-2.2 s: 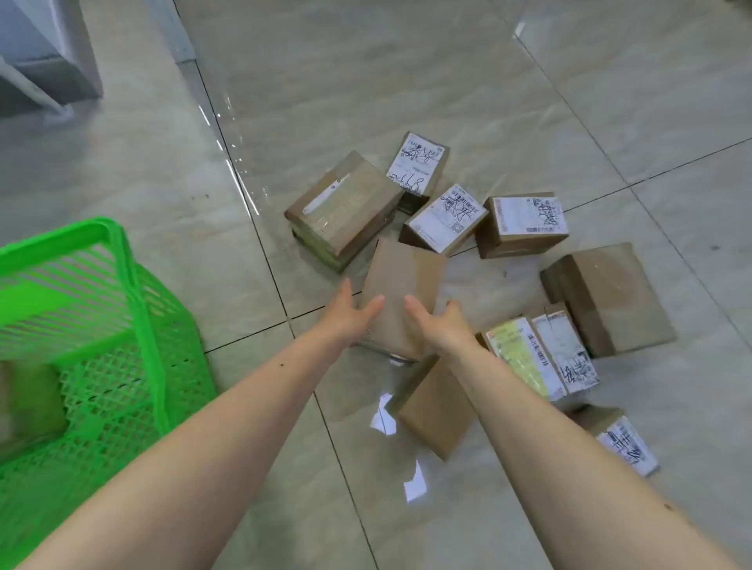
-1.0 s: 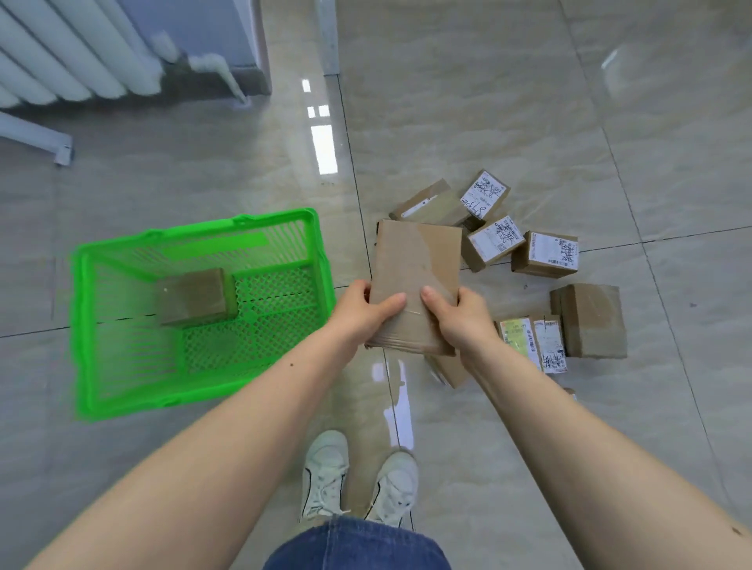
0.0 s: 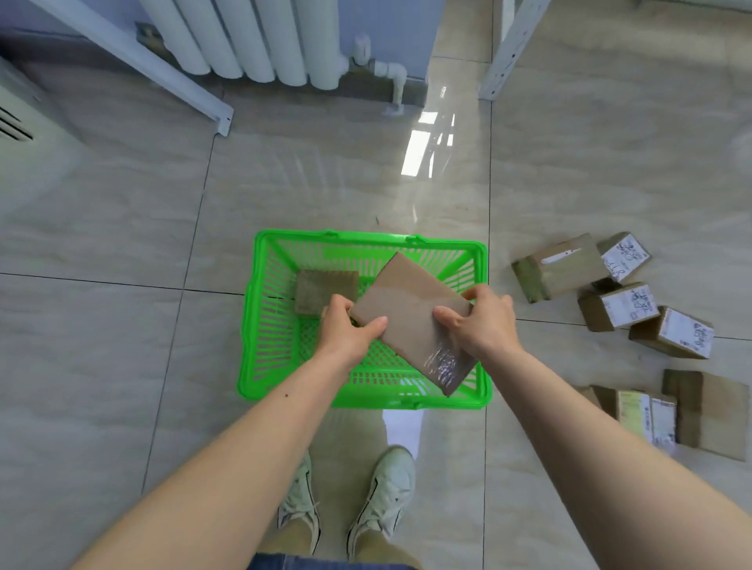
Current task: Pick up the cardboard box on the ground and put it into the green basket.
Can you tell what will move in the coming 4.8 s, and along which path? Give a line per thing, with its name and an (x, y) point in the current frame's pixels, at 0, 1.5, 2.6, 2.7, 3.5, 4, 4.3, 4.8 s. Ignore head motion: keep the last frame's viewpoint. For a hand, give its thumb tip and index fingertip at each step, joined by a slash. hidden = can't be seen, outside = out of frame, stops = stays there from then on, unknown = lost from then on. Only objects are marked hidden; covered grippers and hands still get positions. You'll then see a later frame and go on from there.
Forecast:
large flat plain cardboard box: (417, 321) (396, 299) (405, 297) stops
small plain brown cardboard box: (587, 396) (587, 396) (587, 396) (587, 396) (570, 416) (608, 409) (669, 392) (524, 324)
left hand: (391, 318)/(362, 312) (379, 282)/(371, 287) outside outside (582, 412)/(560, 387) (617, 398)/(600, 394) (666, 373)/(665, 374) (524, 300)/(503, 312)
right hand: (434, 306)/(459, 295) (426, 288)/(446, 279) outside outside (587, 410)/(582, 420) (623, 397)/(619, 409) (689, 378)/(684, 402) (541, 329)/(541, 320)

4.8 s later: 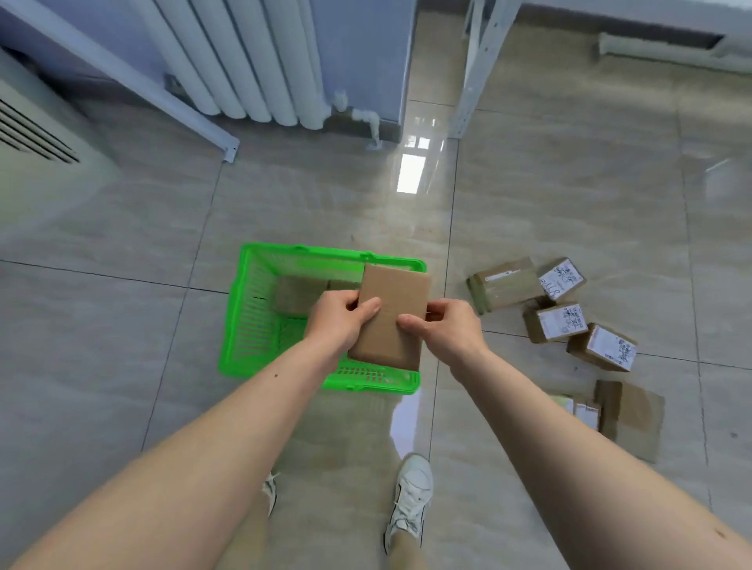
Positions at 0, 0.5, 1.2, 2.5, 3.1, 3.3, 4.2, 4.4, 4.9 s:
small plain brown cardboard box: (390, 316) (277, 300) (282, 287) (276, 285) stops
small box with white label and handwriting: (557, 322) (557, 322) (557, 322) (557, 322) (557, 322) (557, 322) (558, 322) (560, 323) (578, 318)
left hand: (381, 299)/(380, 308) (262, 292)/(259, 291) (272, 294)/(266, 280) (359, 274)/(356, 278) (599, 336)/(570, 335) (639, 318)/(606, 314) (545, 315)/(537, 304) (545, 320)/(544, 315) (566, 314)/(551, 315)
right hand: (397, 319)/(406, 315) (274, 296)/(291, 292) (280, 288)/(290, 289) (403, 323)/(406, 328) (642, 389)/(631, 395) (673, 371)/(663, 377) (558, 325)/(552, 329) (556, 329)/(553, 331) (577, 332)/(577, 331)

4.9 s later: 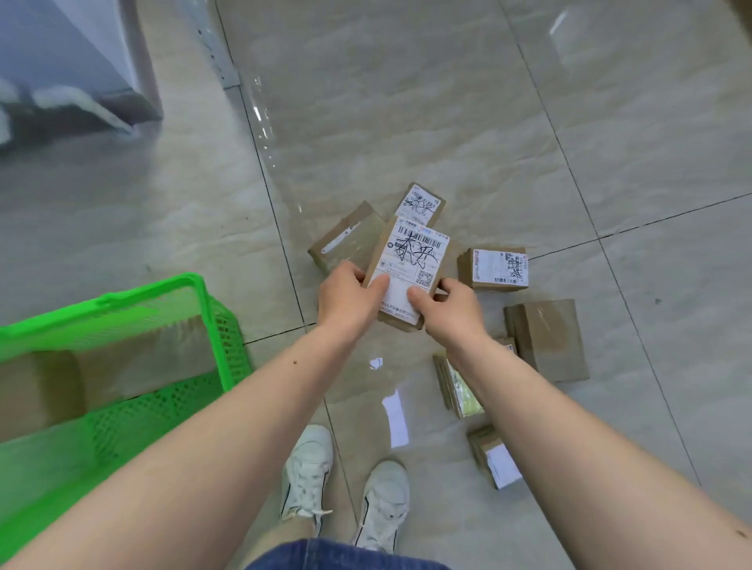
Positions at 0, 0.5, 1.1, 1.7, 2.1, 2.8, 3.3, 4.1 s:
small box with white label and handwriting: (407, 269) (137, 273) outside (74, 375) (66, 380) (62, 372) stops
left hand: (383, 273)/(369, 281) (70, 306)/(86, 291) outside (42, 391)/(33, 387) (23, 389)/(6, 388) (19, 452)/(74, 413) (524, 462)/(485, 452) (484, 351)/(446, 344)
right hand: (409, 290)/(414, 286) (107, 321)/(154, 296) outside (63, 396)/(69, 386) (54, 398)/(105, 368) (145, 545)/(239, 498) outside/(647, 555) (514, 371)/(530, 363)

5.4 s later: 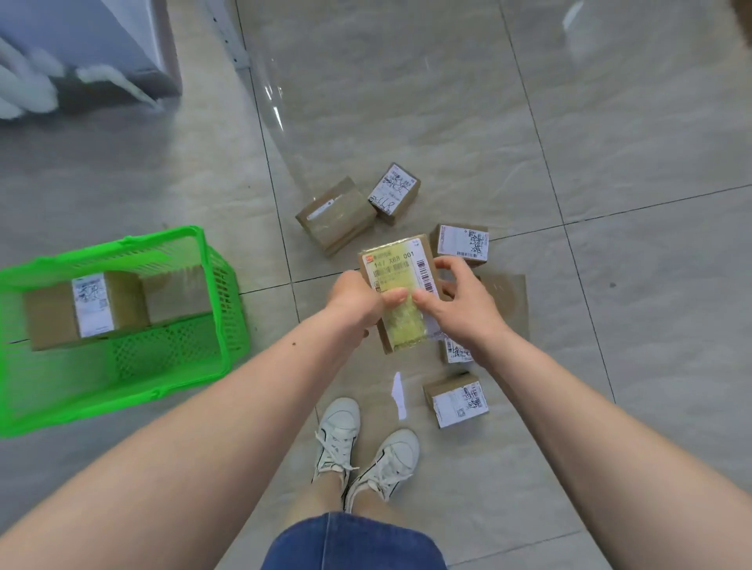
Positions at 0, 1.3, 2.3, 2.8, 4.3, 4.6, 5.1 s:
small box with yellow label: (402, 291) outside (159, 288) (156, 291) (143, 289) stops
left hand: (407, 290)/(393, 292) outside (120, 305)/(103, 285) (110, 303)/(89, 279) (403, 323)/(395, 314) (514, 317)/(494, 316) (490, 377)/(473, 358)
right hand: (409, 290)/(424, 262) outside (131, 286)/(144, 286) (130, 289)/(159, 272) (468, 391)/(477, 385) (562, 374)/(570, 372) (504, 398)/(528, 413)

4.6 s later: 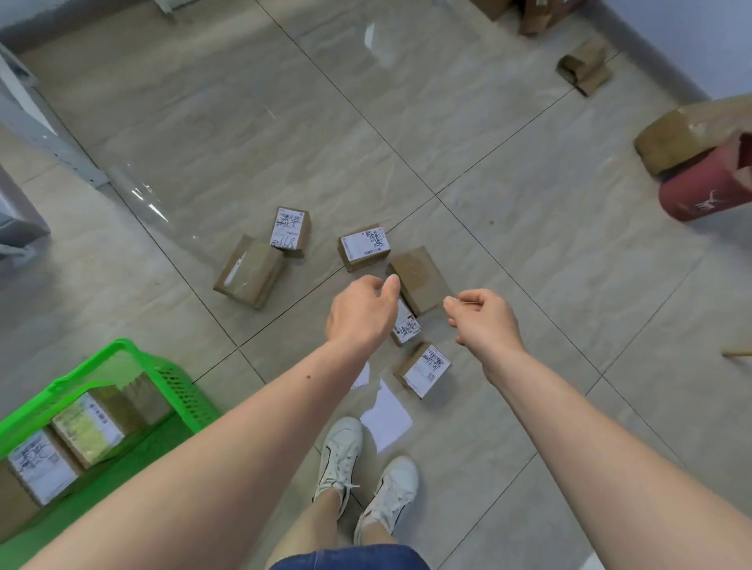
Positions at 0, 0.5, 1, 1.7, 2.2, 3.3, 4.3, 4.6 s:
small box with white barcode label: (424, 370) (424, 370) (423, 371) (428, 331) (312, 276) outside (138, 390) (146, 389)
left hand: (390, 273)/(385, 281) (429, 334)/(413, 327) (422, 365)/(412, 361) (417, 328)/(413, 329) (284, 275)/(288, 288) outside (113, 399)/(96, 406) (121, 400)/(104, 408)
right hand: (444, 296)/(454, 293) (448, 344)/(473, 346) (425, 366)/(437, 366) (426, 325)/(440, 324) (302, 278)/(336, 249) outside (130, 388)/(138, 368) (140, 386)/(144, 375)

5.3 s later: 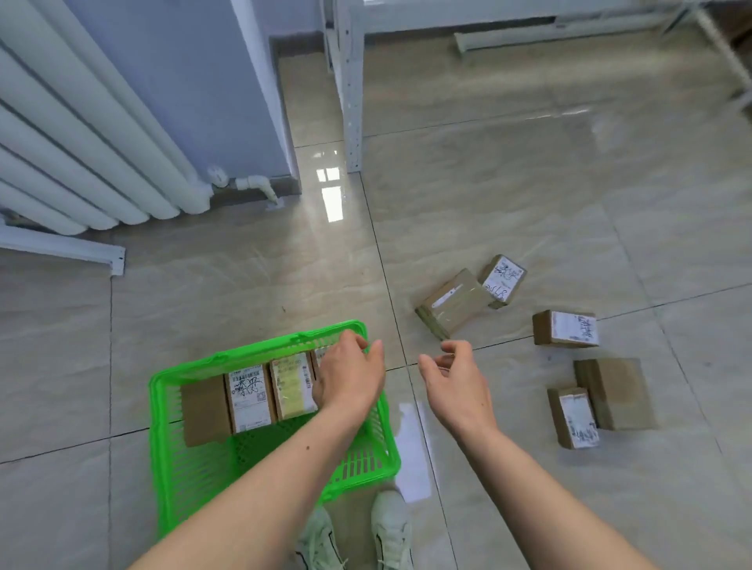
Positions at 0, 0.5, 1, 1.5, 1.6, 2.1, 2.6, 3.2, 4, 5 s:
narrow box with split white label: (575, 418) (575, 418) (575, 418) (575, 418) (575, 418) (577, 423) (592, 426) outside (605, 442) (184, 472)
left hand: (375, 337)/(365, 342) (635, 381)/(603, 385) (716, 361)/(685, 365) (653, 400)/(628, 392) (637, 405)/(609, 388) (582, 412)/(568, 388) (598, 412)/(588, 386) outside (627, 445)/(572, 419) (159, 497)/(154, 478)
right hand: (423, 354)/(439, 344) (700, 411)/(699, 402) outside (689, 426)/(682, 433) (663, 427)/(657, 437) (588, 429)/(596, 437) (608, 439)/(607, 447) outside (679, 491)/(683, 507) (156, 503)/(197, 482)

